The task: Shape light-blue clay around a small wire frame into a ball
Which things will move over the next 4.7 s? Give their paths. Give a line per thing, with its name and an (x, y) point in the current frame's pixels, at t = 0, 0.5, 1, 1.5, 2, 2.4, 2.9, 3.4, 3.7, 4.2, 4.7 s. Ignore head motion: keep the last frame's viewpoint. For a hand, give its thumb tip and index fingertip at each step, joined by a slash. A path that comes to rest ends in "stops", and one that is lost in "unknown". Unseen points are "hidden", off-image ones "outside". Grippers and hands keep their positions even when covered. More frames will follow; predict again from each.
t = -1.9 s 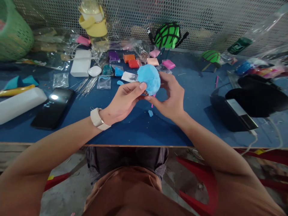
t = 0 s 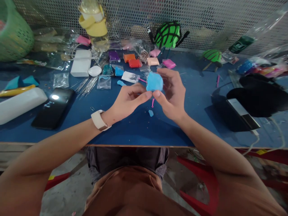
light-blue clay dome on wire frame: (154, 82) (154, 83) (156, 83) (155, 85) (155, 84) (156, 84) (156, 84) (156, 87) (155, 86) (147, 74) (146, 77)
left hand: (156, 92)/(145, 102) (152, 86)/(134, 104) (149, 83)/(141, 104) (153, 84)/(135, 104) (153, 86)/(138, 105) (153, 87)/(143, 105) (153, 87)/(140, 104) (154, 99)/(149, 106) (152, 98)/(149, 104) (144, 91)/(144, 86) (141, 85)/(138, 86)
right hand: (152, 96)/(155, 73) (150, 95)/(153, 74) (152, 95)/(152, 73) (149, 96)/(152, 74) (150, 95)/(153, 74) (148, 97)/(153, 75) (152, 96)/(152, 76) (159, 92)/(155, 80) (158, 89)/(155, 80) (162, 78)/(159, 77) (160, 79)/(160, 76)

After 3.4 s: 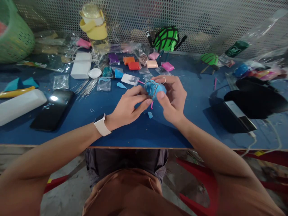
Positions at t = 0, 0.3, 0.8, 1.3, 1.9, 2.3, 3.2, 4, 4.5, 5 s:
light-blue clay dome on wire frame: (155, 89) (154, 89) (146, 77) (146, 80) (144, 82) (143, 84) (150, 98) (144, 80) (144, 82) (142, 85)
left hand: (153, 101)/(149, 108) (151, 100)/(148, 106) (144, 93)/(144, 89) (140, 88)/(138, 88) (136, 81)/(133, 72) (137, 87)/(141, 72) (132, 98)/(146, 99) (145, 92)/(139, 89) (148, 91)/(146, 90) (144, 84)/(142, 95)
right hand: (158, 94)/(154, 82) (158, 92)/(154, 82) (161, 81)/(158, 79) (159, 82)/(159, 79) (159, 81)/(159, 79) (151, 87)/(149, 91) (156, 82)/(159, 81) (145, 99)/(151, 78) (149, 92)/(151, 82) (146, 98)/(149, 85)

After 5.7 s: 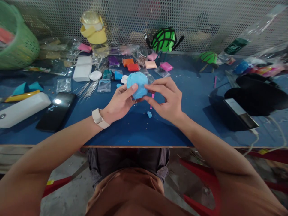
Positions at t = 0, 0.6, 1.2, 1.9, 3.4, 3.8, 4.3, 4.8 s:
left hand: (143, 84)/(141, 91) (142, 86)/(143, 92) (144, 88)/(139, 91) (144, 89)/(141, 87) (145, 89)/(142, 89) (146, 88)/(143, 90) (147, 89)/(144, 91) (150, 93)/(145, 93)
right hand: (145, 97)/(142, 86) (146, 94)/(146, 87) (146, 96)/(142, 86) (145, 98)/(141, 84) (144, 98)/(142, 81) (145, 95)/(144, 86) (146, 92)/(145, 88) (146, 91)/(150, 89)

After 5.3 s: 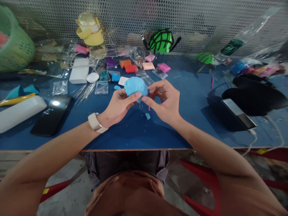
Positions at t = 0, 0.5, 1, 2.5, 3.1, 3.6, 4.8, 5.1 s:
left hand: (145, 92)/(141, 95) (145, 93)/(141, 95) (148, 99)/(147, 92) (145, 99)/(149, 92) (148, 101)/(149, 92) (145, 99)/(142, 95) (147, 98)/(144, 95) (147, 98)/(144, 96)
right hand: (140, 101)/(147, 91) (141, 99)/(148, 88) (147, 94)/(150, 87) (141, 103)/(147, 84) (143, 101)/(148, 83) (146, 97)/(148, 83) (142, 101)/(147, 86) (143, 99)/(147, 87)

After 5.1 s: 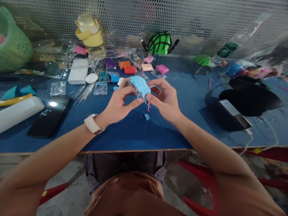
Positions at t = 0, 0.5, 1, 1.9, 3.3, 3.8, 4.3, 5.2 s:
left hand: (147, 99)/(144, 97) (143, 99)/(142, 95) (140, 101)/(144, 97) (138, 99)/(143, 96) (142, 100)/(139, 75) (142, 101)/(139, 75) (140, 98)/(138, 75) (143, 104)/(137, 75)
right hand: (143, 100)/(147, 88) (151, 90)/(146, 83) (135, 104)/(139, 81) (135, 102)/(139, 82) (141, 94)/(140, 88) (141, 93)/(139, 88) (141, 94)/(138, 89) (143, 92)/(138, 93)

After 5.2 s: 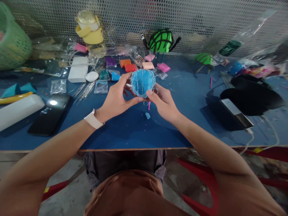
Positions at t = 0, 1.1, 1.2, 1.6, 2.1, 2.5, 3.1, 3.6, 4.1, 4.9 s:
light-blue clay dome on wire frame: (143, 83) (138, 89) (138, 89) (137, 87) (128, 99) stops
small light-blue clay scrap: (148, 115) (148, 115) (148, 115) (148, 115) (148, 115) (148, 117) (142, 99) (143, 97) (139, 103) (139, 98)
left hand: (144, 103)/(138, 73) (137, 89)/(140, 79) (135, 88)/(140, 81) (134, 87)/(138, 79) unknown
right hand: (144, 90)/(139, 91) (143, 90)/(140, 84) (143, 90)/(140, 85) (140, 93)/(138, 86) (147, 106)/(142, 104) (148, 121)/(148, 117) (139, 102)/(138, 99) (138, 100)/(140, 97) (138, 103)/(139, 102) (139, 100)/(142, 95)

